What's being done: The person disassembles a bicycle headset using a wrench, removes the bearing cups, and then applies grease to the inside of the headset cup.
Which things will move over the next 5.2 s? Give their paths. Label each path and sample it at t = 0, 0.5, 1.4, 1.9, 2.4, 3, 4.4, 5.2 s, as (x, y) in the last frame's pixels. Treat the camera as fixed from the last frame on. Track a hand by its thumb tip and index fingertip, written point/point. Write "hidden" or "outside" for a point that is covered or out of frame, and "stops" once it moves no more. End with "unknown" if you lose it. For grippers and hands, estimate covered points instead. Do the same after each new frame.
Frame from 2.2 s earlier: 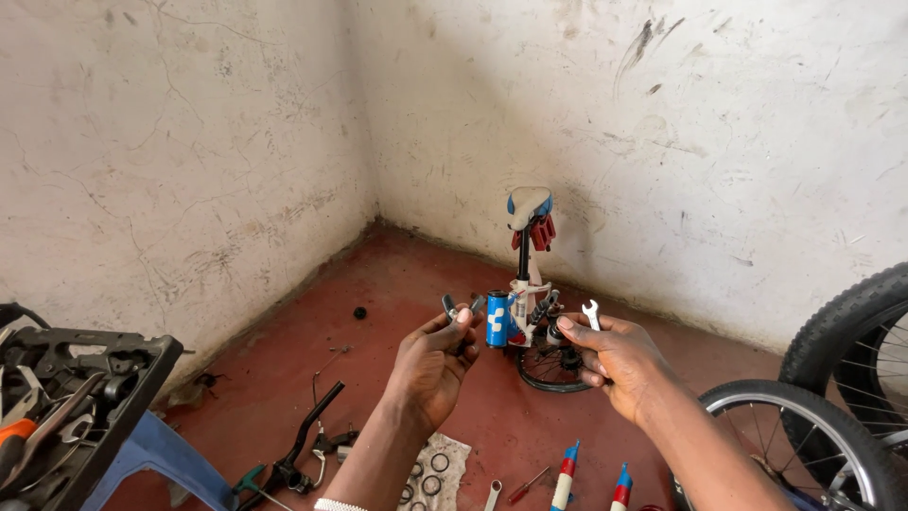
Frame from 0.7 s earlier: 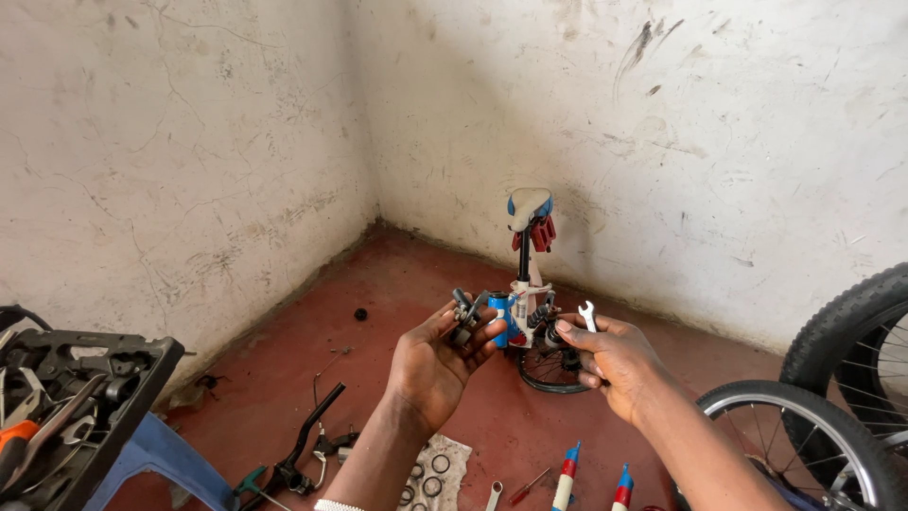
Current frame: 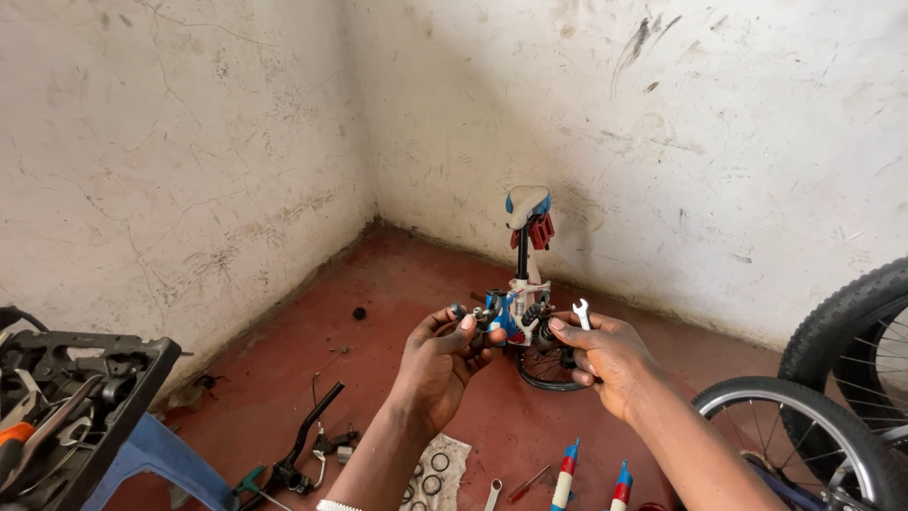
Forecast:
small silver open-end wrench: (586, 326) (564, 333) (562, 338) (560, 341) (564, 333) (554, 329) (547, 341) hidden
black cantilever brake arm with pad: (475, 324) (492, 327) (495, 338) (479, 329) (492, 341) (491, 344) (469, 321) (476, 323)
black cantilever brake arm with pad: (546, 325) (536, 306) (540, 323) (538, 321) (542, 314) (539, 313) (522, 311) (541, 327)
left hand: (465, 319)/(463, 313) (483, 325)/(491, 317) (514, 355)/(498, 339) (497, 331)/(478, 334) (508, 351)/(490, 329) (499, 357)/(495, 336) (468, 311)/(487, 318) (474, 324)/(470, 323)
right hand: (559, 325)/(555, 321) (551, 316)/(543, 309) (541, 326)/(542, 327) (529, 330)/(532, 328) (533, 325)/(535, 318) (523, 325)/(518, 314) (525, 314)/(516, 321) (506, 331)/(516, 332)

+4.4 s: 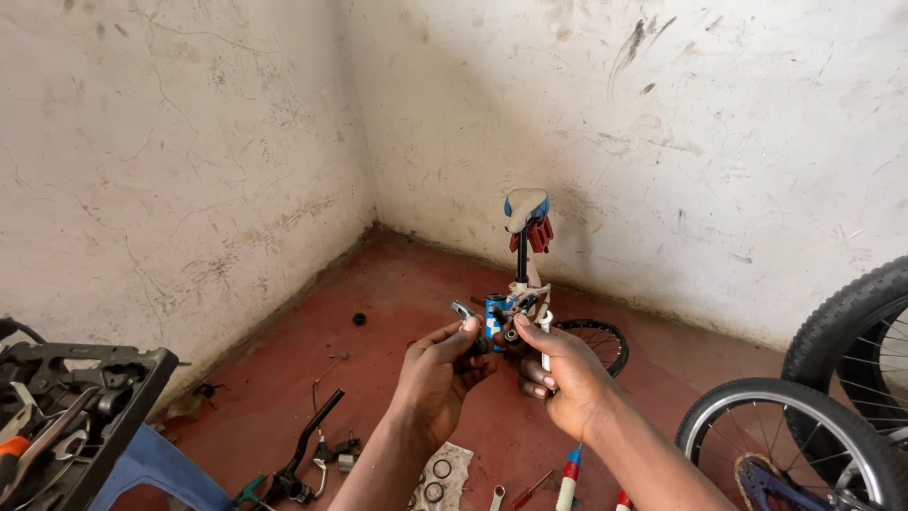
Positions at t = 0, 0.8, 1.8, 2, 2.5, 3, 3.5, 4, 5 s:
small silver open-end wrench: (546, 348) hidden hidden hidden (558, 368) (542, 375) (537, 358) (532, 340) (534, 340)
black cantilever brake arm with pad: (467, 329) (474, 330) (505, 341) (491, 348) (468, 342) (475, 325) (465, 328) stops
black cantilever brake arm with pad: (521, 318) (540, 334) (544, 329) (537, 328) (536, 329) (522, 347) (509, 353) (509, 327) (513, 327)
left hand: (465, 319)/(485, 326) (471, 332)/(467, 330) (496, 338)/(503, 339) (484, 340)/(504, 341) (464, 319)/(478, 325) (491, 325)/(496, 324) (483, 318)/(489, 330) (486, 314)/(489, 331) (496, 334)/(489, 321)
right hand: (523, 321)/(515, 328) (505, 338)/(514, 339) (527, 345)/(529, 344) (518, 344)/(515, 339) (538, 316)/(530, 326) (521, 329)/(515, 345) (499, 333)/(493, 357) (493, 343)/(496, 341) (503, 342)/(510, 359)

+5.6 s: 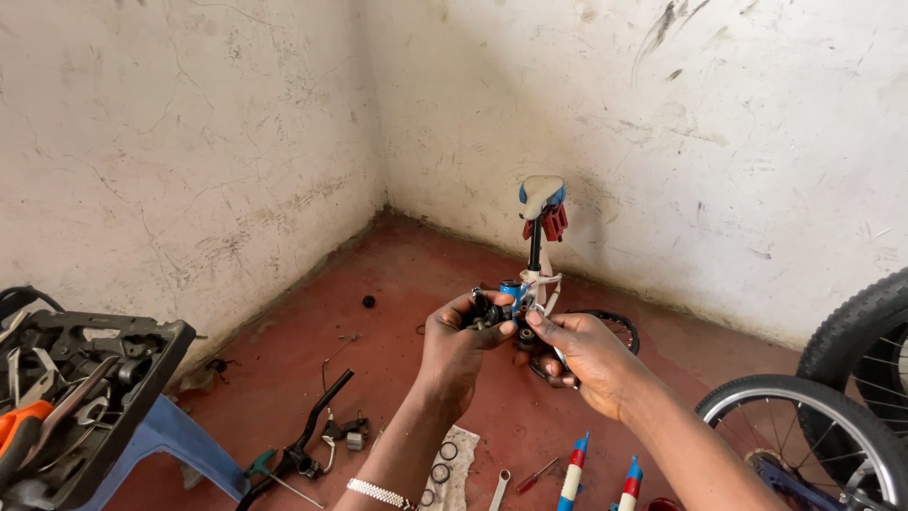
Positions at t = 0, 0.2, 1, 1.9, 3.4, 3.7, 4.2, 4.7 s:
small silver open-end wrench: (558, 351) (559, 343) hidden (569, 331) (535, 359) (505, 377) (527, 351) (546, 327)
black cantilever brake arm with pad: (485, 312) (480, 309) (496, 321) (496, 320) (471, 305) (451, 318) (441, 321) (453, 316)
black cantilever brake arm with pad: (528, 326) (535, 316) (543, 314) (551, 288) (519, 312) (479, 336) (470, 344) (478, 356)
left hand: (520, 324)/(510, 296) (513, 322)/(500, 297) (496, 310)/(501, 305) (474, 299)/(499, 306) (457, 284)/(482, 295) (420, 296)/(455, 308) (403, 302)/(440, 311) (425, 287)/(459, 303)
right hand: (526, 310)/(528, 338) (532, 313)/(533, 330) (515, 323)/(530, 322) (553, 289)/(541, 283) (515, 310)/(513, 323) (487, 333)/(481, 353) (472, 349)/(472, 370) (503, 325)/(503, 316)

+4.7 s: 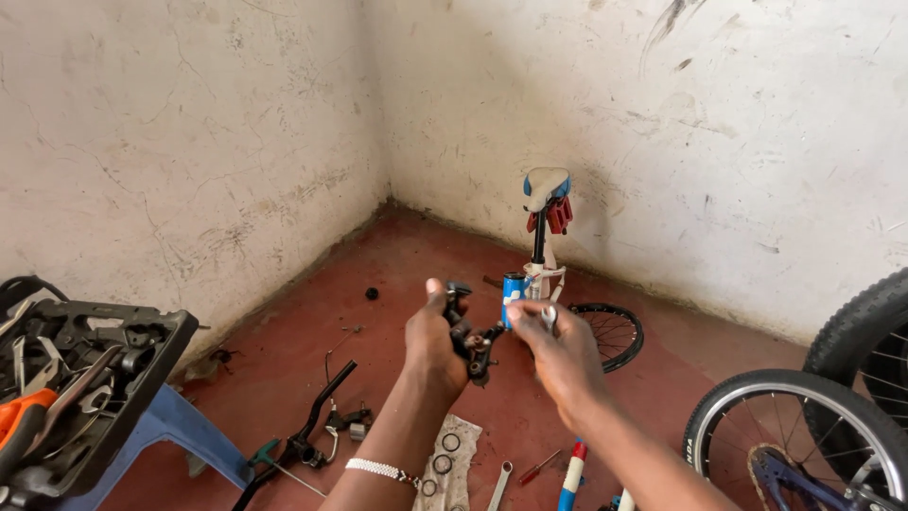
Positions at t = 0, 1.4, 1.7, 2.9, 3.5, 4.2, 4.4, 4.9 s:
small silver open-end wrench: (550, 322) (581, 325) (584, 323) hidden hidden hidden hidden hidden
black cantilever brake arm with pad: (455, 311) (477, 301) (472, 303) (491, 301) (490, 300) (489, 295) (491, 302) (471, 315)
black cantilever brake arm with pad: (481, 352) (552, 324) (559, 315) (527, 311) (523, 311) (522, 321) (524, 327) (494, 329)
left hand: (427, 282)/(461, 298) (458, 285)/(483, 294) (455, 288)/(479, 292) (481, 281)/(500, 292) (478, 286)/(495, 286) (492, 288)/(501, 282) (489, 290)/(498, 287) (467, 282)/(486, 288)
right hand: (507, 321)/(506, 311) (555, 282)/(550, 305) (569, 272)/(564, 298) (508, 304)/(509, 289) (512, 302)/(507, 299) (512, 301)/(503, 299) (517, 297)/(512, 305) (497, 319)/(499, 330)

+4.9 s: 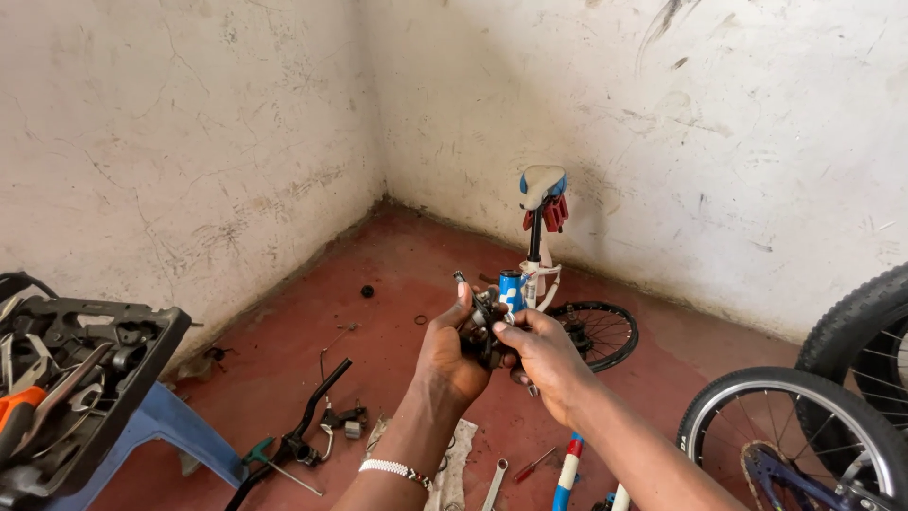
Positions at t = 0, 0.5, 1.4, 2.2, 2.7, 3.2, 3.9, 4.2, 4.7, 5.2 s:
small silver open-end wrench: hidden hidden (554, 330) (540, 352) (516, 391) hidden hidden hidden hidden hidden
black cantilever brake arm with pad: (470, 315) (484, 312) (493, 343) (456, 353) (468, 374) (424, 375) hidden hidden hidden hidden
black cantilever brake arm with pad: (492, 329) (500, 338) (517, 315) (520, 327) (493, 360) (488, 341) (496, 315) (485, 330) (491, 307) (487, 302)
left hand: (466, 283)/(485, 288) (481, 281)/(494, 290) (475, 294)/(504, 312) (457, 339)/(454, 342) (455, 359)/(456, 350) (471, 334)/(476, 331) (481, 317)/(487, 312) (467, 319)/(473, 318) (476, 299)/(484, 301) (472, 293)/(482, 302)
right hand: (496, 320)/(497, 331) (491, 310)/(505, 300) (519, 303)/(525, 298) (534, 312)/(539, 321) (513, 354)/(506, 358) (503, 327)/(501, 327) (501, 297)/(500, 293) (495, 314)/(489, 305) (500, 297)/(497, 292) (497, 305)/(498, 301)

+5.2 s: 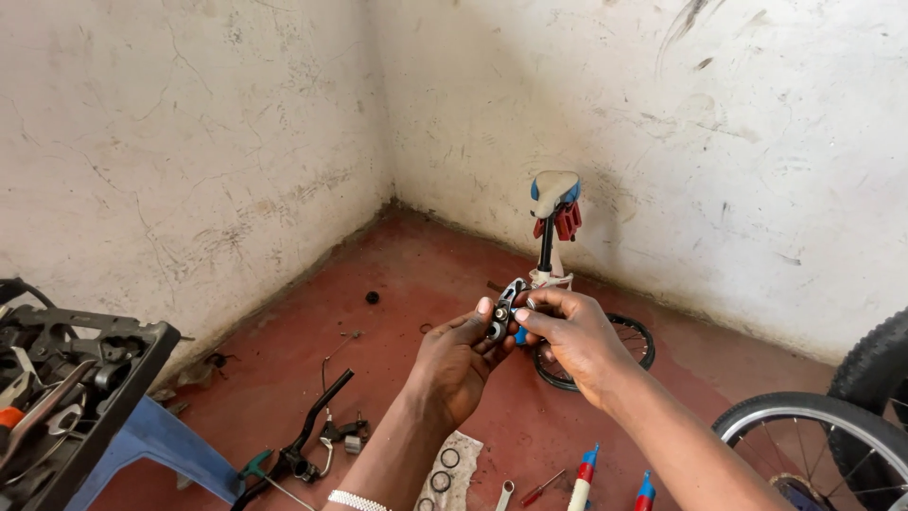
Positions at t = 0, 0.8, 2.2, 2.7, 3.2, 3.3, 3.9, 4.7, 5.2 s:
small silver open-end wrench: hidden hidden hidden hidden hidden hidden (525, 318) (527, 295) (498, 321)
black cantilever brake arm with pad: (504, 311) (495, 323) (491, 316) (497, 323) (499, 333) (498, 331) (477, 311) (479, 322) (472, 314)
left hand: (487, 300)/(497, 310) (490, 304)/(490, 308) (480, 306)/(481, 309) (490, 311)/(482, 310) (506, 321)/(494, 311) (503, 319)/(492, 310) (464, 304)/(467, 308) (471, 311)/(483, 308) (459, 312)/(466, 306)
right hand: (514, 314)/(516, 310) (506, 325)/(494, 310) (506, 331)/(506, 308) (518, 329)/(515, 326) (525, 330)/(523, 325) (524, 329)/(525, 323) (512, 326)/(518, 328) (528, 313)/(520, 297) (519, 317)/(509, 339)

